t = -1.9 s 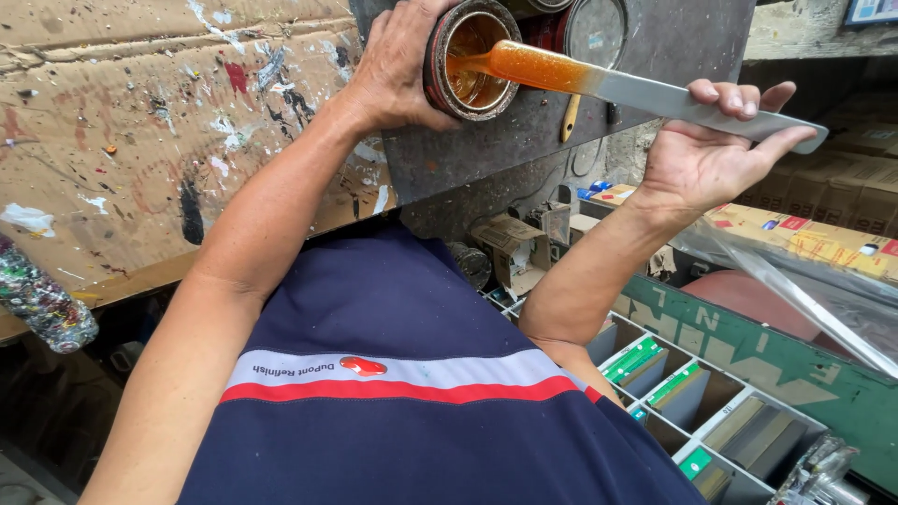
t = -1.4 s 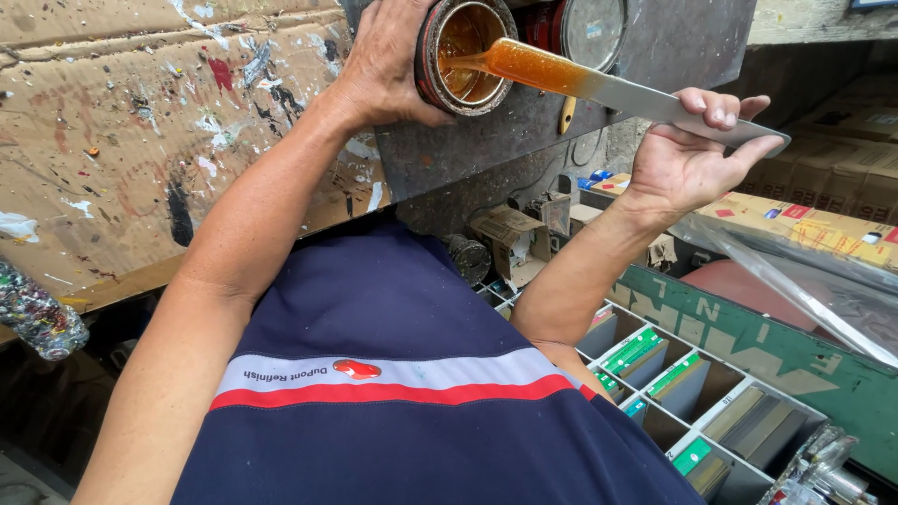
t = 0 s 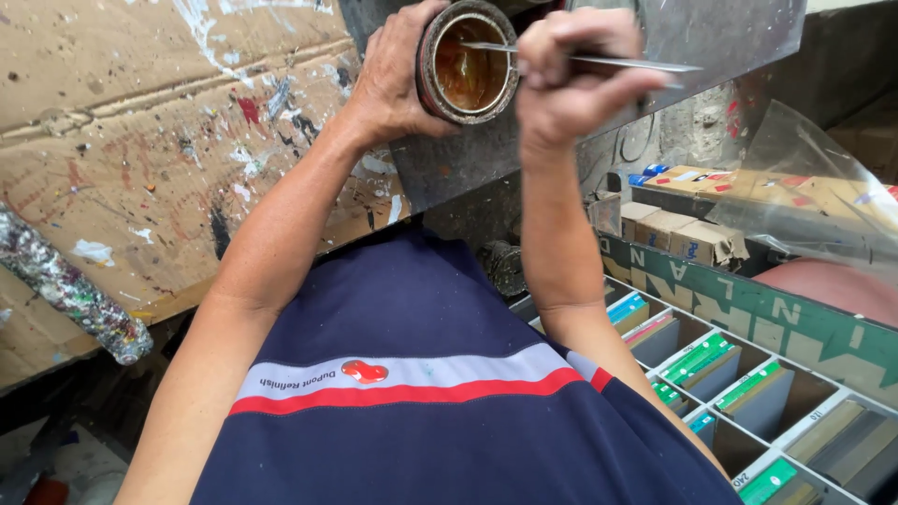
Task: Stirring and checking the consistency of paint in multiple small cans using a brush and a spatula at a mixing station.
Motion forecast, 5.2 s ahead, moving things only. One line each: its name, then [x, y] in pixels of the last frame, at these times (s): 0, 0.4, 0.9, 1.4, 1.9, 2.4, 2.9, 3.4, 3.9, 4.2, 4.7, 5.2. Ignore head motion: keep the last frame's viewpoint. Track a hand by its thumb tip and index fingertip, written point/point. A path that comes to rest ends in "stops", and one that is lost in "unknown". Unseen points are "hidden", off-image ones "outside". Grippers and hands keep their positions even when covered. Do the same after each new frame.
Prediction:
long metal spatula with amber-coated tip: [575, 58] [589, 56] [556, 44] [564, 18] [550, 28] [548, 34] [543, 39] [553, 35] [537, 49] [577, 38] [557, 26] [555, 19]
left hand: [461, 120]/[449, 4] [460, 125]/outside [465, 126]/outside [468, 125]/outside [477, 123]/outside [479, 123]/outside [477, 123]/outside [472, 125]/outside [467, 129]/outside [459, 126]/[448, 5] stops
right hand: [662, 79]/[560, 36] [690, 49]/[566, 40] [625, 17]/[518, 21] [620, 2]/[519, 11] [620, 2]/[518, 5] [587, 16]/[504, 16] [566, 17]/[500, 28] [620, 13]/[524, 24] [628, 2]/[516, 37] [646, 51]/[543, 30] [649, 16]/[557, 20] [632, 5]/[537, 30]

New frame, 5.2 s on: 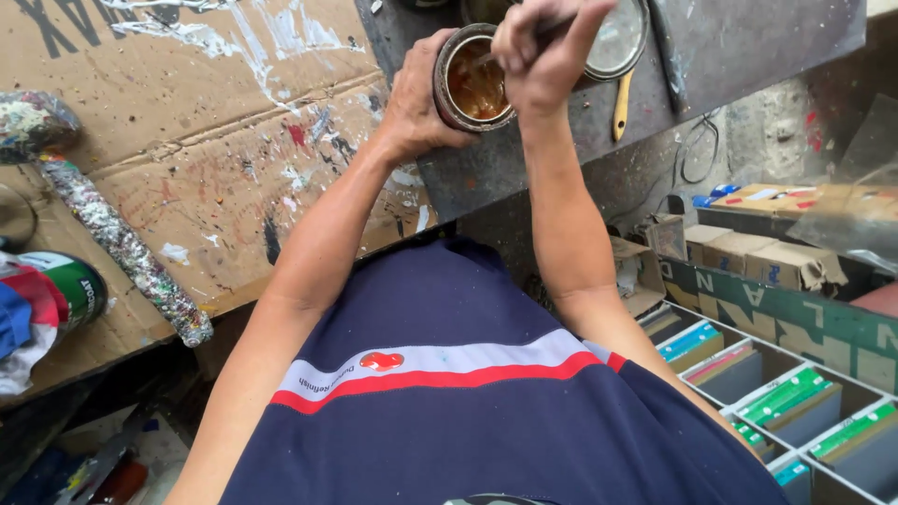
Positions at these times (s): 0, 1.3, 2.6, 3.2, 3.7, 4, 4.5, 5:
long metal spatula with amber-coated tip: [540, 32] [533, 20] [548, 54] [588, 38] [568, 8] [568, 41] [636, 35] [587, 15]
left hand: [476, 133]/[454, 32] [524, 121]/[424, 67] [517, 120]/[437, 47] [519, 126]/[439, 52] [521, 124]/[440, 52] [520, 123]/[441, 53] [520, 128]/[428, 57] [514, 124]/[436, 59]
right hand: [607, 10]/[528, 44] outside/[516, 34] [600, 46]/[521, 70] [635, 13]/[536, 58] outside/[520, 50] [622, 4]/[534, 69] [703, 7]/[578, 51] outside/[545, 25]

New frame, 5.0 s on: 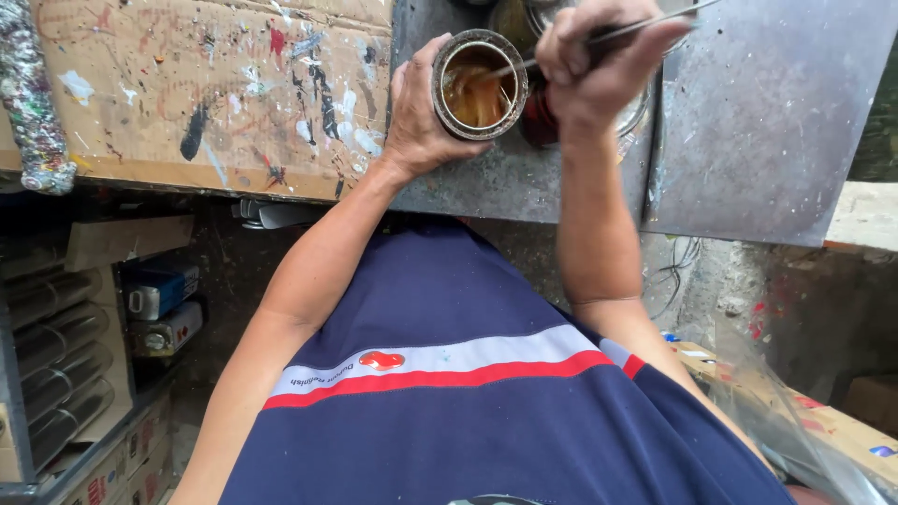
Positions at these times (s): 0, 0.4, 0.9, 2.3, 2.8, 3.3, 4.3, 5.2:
open can of amber paint: [478, 86] [478, 80] [484, 72] [461, 95] [464, 89] [466, 86] [466, 92] [461, 94]
long metal spatula with amber-coated tip: [589, 42] [584, 27] [573, 5] [525, 69] [528, 68] [535, 64] [555, 59] [538, 45]
left hand: [494, 143]/[444, 38] [495, 143]/[443, 38] [494, 145]/[446, 39] [482, 151]/[442, 38] [481, 150]/[441, 39] [482, 151]/[442, 41] [488, 148]/[434, 48] [472, 152]/[435, 51]
right hand: [656, 24]/[549, 35] [638, 13]/[535, 44] [622, 27]/[526, 48] [577, 47]/[489, 70] [569, 52]/[486, 93] [581, 42]/[492, 84] [587, 48]/[504, 82] [591, 38]/[498, 59]

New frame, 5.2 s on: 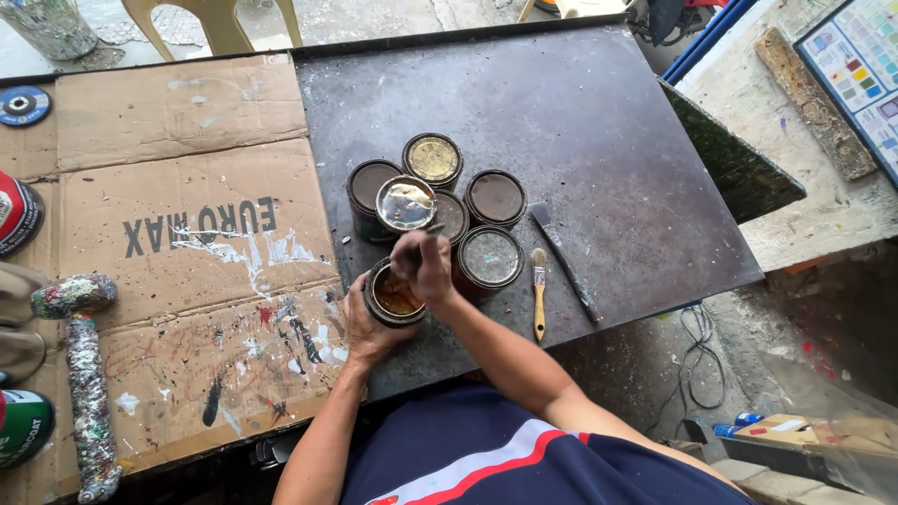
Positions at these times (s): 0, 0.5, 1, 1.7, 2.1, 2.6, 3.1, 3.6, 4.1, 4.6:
long metal spatula with amber-coated tip: [418, 251] [424, 256] [417, 252] [434, 255] [438, 261] [430, 250] [435, 245] [428, 253] [417, 254] [420, 264]
left hand: [421, 329]/[369, 275] [421, 331]/[375, 267] [424, 322]/[371, 271] [425, 320]/[372, 271] [426, 320]/[372, 271] [424, 322]/[371, 272] [425, 324]/[371, 272] [424, 324]/[371, 272] [424, 322]/[370, 271] [436, 309]/[364, 282]
right hand: [444, 237]/[401, 267] [445, 243]/[399, 272] [449, 243]/[407, 266] [457, 235]/[418, 271] [462, 242]/[424, 278] [451, 231]/[410, 266] [456, 235]/[411, 264] [467, 242]/[413, 266] [455, 238]/[408, 270] [453, 251]/[410, 274]

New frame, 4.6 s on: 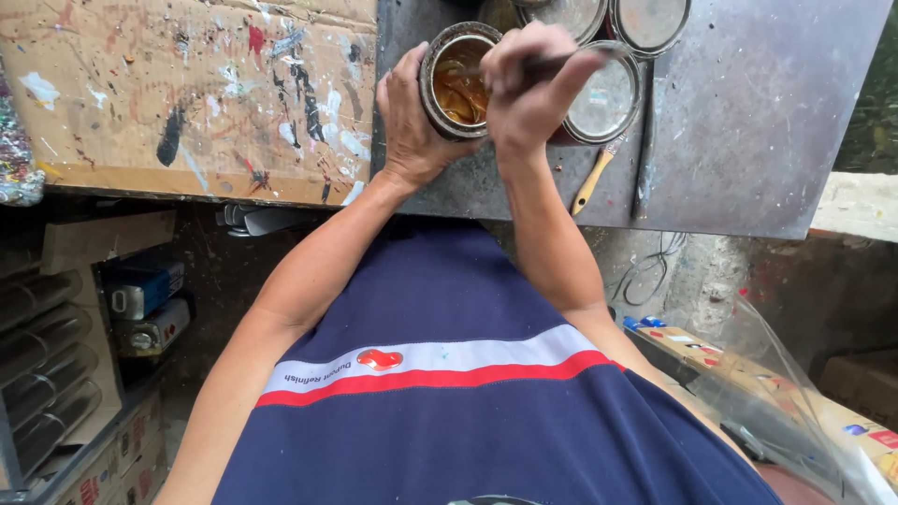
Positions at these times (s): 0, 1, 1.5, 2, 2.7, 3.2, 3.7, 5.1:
long metal spatula with amber-coated tip: [540, 65] [588, 35] [561, 28] [551, 53] [608, 61] [595, 51] [556, 41] [547, 36]
left hand: [496, 132]/[421, 51] [479, 143]/[439, 38] stops
right hand: [608, 67]/[512, 74] [652, 25]/[534, 45] [644, 19]/[532, 47] [615, 60]/[523, 67] [657, 48]/[543, 60] [655, 47]/[540, 59] [626, 46]/[528, 50] [612, 33]/[513, 63]

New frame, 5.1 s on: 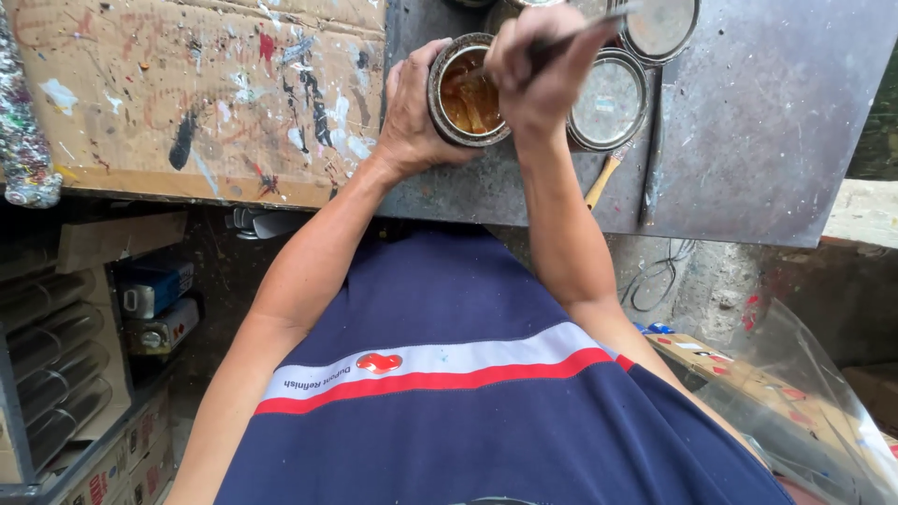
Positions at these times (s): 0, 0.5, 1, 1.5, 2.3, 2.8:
open can of amber paint: [473, 91] [476, 94] [476, 87] [485, 111] [492, 124] [498, 100]
long metal spatula with amber-coated tip: [550, 45] [553, 83] [566, 56] [678, 101] [717, 153] [646, 198]
left hand: [485, 146]/[445, 45] [486, 147]/[445, 46] [486, 144]/[445, 46] [499, 175]/[454, 50] [503, 191]/[470, 55] [519, 158]/[483, 29]
right hand: [615, 42]/[516, 71] [623, 63]/[529, 82] [629, 27]/[539, 54] [879, 87]/[830, 50] outside [610, 186]/[569, 183]

